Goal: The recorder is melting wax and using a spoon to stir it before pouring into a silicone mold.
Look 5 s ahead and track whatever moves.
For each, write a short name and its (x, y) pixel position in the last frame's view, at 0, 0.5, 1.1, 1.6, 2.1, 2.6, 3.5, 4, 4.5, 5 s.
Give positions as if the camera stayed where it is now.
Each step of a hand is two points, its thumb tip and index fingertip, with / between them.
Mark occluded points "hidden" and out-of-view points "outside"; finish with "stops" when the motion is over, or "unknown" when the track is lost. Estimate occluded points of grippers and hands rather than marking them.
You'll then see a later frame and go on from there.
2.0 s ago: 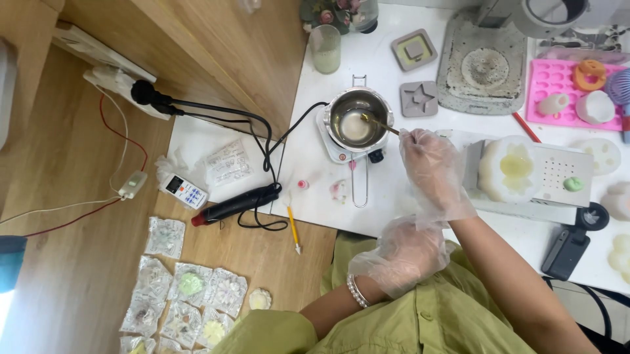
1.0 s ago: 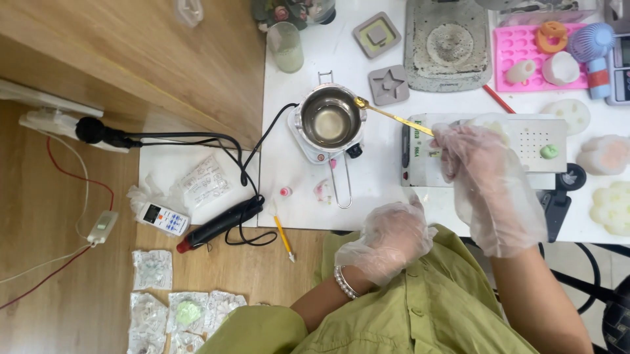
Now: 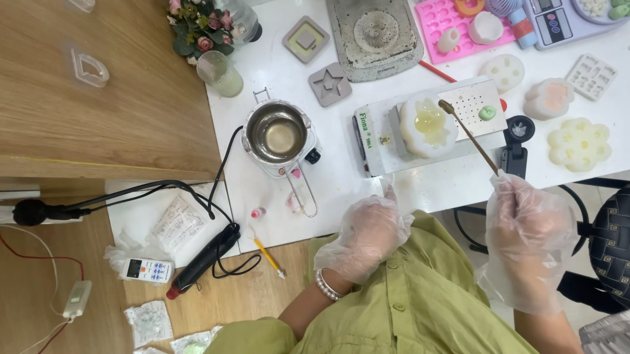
long gold spoon: (471, 138) (459, 138) (317, 138) (287, 153) (317, 133) (465, 125) (430, 129) (293, 136) (288, 153) (318, 130)
left hand: (409, 220)/(386, 186) (406, 218)/(382, 185) (400, 211)/(375, 191) (384, 205)/(373, 205) (393, 210)/(377, 205) (404, 219)/(378, 203) (401, 215)/(372, 198) (380, 209)/(373, 211) (382, 209)/(385, 200) (385, 206)/(369, 196)
right hand: (509, 179)/(501, 179) (492, 182)/(485, 186) (360, 135)/(358, 142) (317, 143)/(325, 159) (361, 135)/(358, 147) (504, 149)/(495, 164) (476, 160)/(467, 162) (314, 141)/(325, 149) (316, 152)/(321, 164) (362, 139)/(358, 150)

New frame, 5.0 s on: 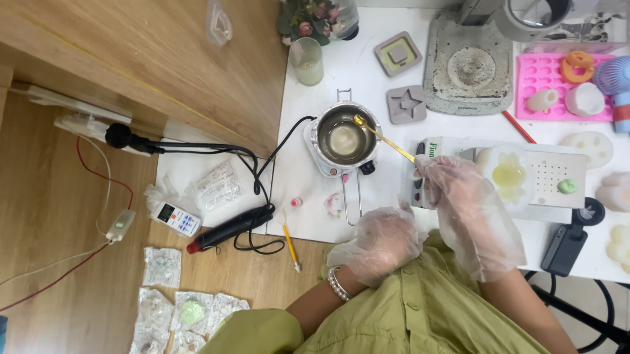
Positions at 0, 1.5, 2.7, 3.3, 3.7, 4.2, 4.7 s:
long gold spoon: (386, 140) (524, 209) (528, 206) (520, 200) (543, 213) (551, 167) (549, 165)
left hand: (418, 235)/(404, 220) (436, 261)/(421, 222) (547, 244)/(563, 257) (539, 233)/(561, 253) (568, 259)/(555, 252) (526, 233)/(472, 163) (529, 225)/(471, 155)
right hand: (427, 164)/(418, 172) (531, 259)/(530, 262) (529, 268)/(530, 277) (533, 260)/(534, 247) (558, 262)/(547, 252) (595, 194)/(592, 190) (602, 183)/(593, 175)

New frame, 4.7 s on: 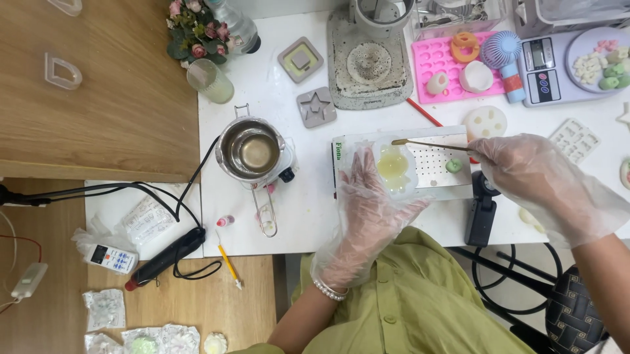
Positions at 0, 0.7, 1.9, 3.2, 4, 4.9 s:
long gold spoon: (433, 146) (428, 150) (431, 169) (418, 180) (365, 167) (258, 152)
left hand: (427, 206)/(364, 149) (420, 197)/(364, 153) (419, 197)/(361, 156) (378, 239)/(327, 184) (352, 238)/(323, 199) (336, 235)/(323, 224)
right hand: (476, 156)/(470, 149) (476, 163)/(456, 145) (474, 194)/(455, 178) (440, 229)/(436, 204) (391, 201)/(380, 200) (294, 163)/(289, 163)

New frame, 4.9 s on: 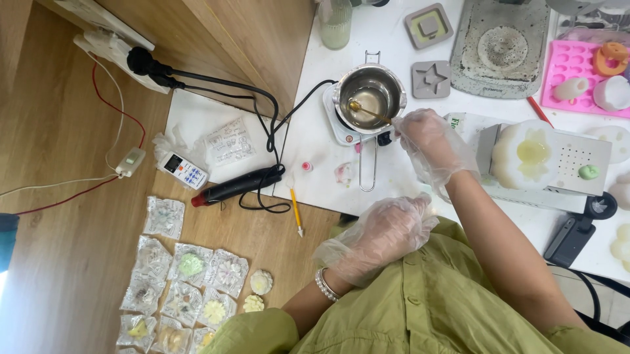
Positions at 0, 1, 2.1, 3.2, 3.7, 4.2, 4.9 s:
long gold spoon: (372, 114) (571, 180) (558, 163) (384, 118) (465, 144) (559, 194) (540, 181)
left hand: (435, 222)/(422, 207) (459, 238)/(452, 216) (458, 235)/(452, 212) (436, 227)/(429, 208) (447, 225)/(440, 205) (456, 238)/(452, 217) (450, 233)/(444, 216)
right hand: (405, 137)/(401, 135) (585, 227)/(567, 233) (573, 214)/(558, 214) (415, 144)/(409, 141) (496, 183)/(485, 196) (560, 237)/(540, 244) (542, 229)/(538, 230)

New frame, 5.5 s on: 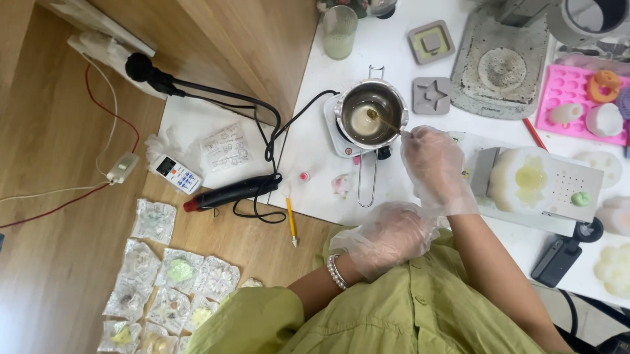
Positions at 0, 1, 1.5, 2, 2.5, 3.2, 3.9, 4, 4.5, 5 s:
long gold spoon: (388, 125) (525, 170) (556, 213) (559, 220) (560, 210) (417, 148) (371, 129) (380, 131) (536, 176) (548, 216)
left hand: (426, 234)/(421, 230) (461, 237)/(445, 187) (520, 238)/(485, 152) (531, 241)/(499, 161) (532, 227)/(500, 160) (453, 227)/(415, 182) (406, 236)/(382, 188) (408, 237)/(387, 188) (472, 244)/(434, 174) (511, 246)/(480, 171)
right hand: (405, 136)/(409, 144) (546, 214)/(533, 224) (567, 258)/(563, 263) (582, 268)/(575, 267) (588, 258)/(581, 257) (453, 168)/(447, 185) (396, 150)/(396, 153) (399, 146)/(400, 158) (555, 220)/(539, 232) (563, 266)/(563, 265)

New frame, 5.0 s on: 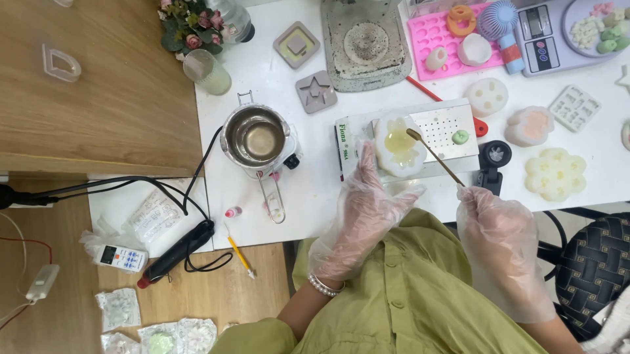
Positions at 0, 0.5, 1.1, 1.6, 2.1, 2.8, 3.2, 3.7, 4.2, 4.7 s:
long gold spoon: (436, 157) (310, 140) (270, 144) (261, 151) (304, 137) (427, 156) (413, 149) (274, 134) (264, 150) (307, 131)
left hand: (420, 197)/(364, 143) (384, 207)/(337, 171) (346, 228)/(308, 197) (344, 230)/(309, 196) (362, 227)/(328, 188) (406, 209)/(373, 159) (397, 211)/(361, 166) (355, 225)/(324, 195) (342, 232)/(312, 202) (360, 227)/(330, 190)
right hand: (463, 198)/(466, 195) (350, 150)/(357, 171) (293, 142)/(304, 147) (288, 150)/(297, 153) (344, 150)/(345, 167) (457, 187)/(455, 196) (443, 185)/(439, 188) (291, 140)/(305, 146) (300, 152)/(299, 153) (346, 145)/(349, 161)

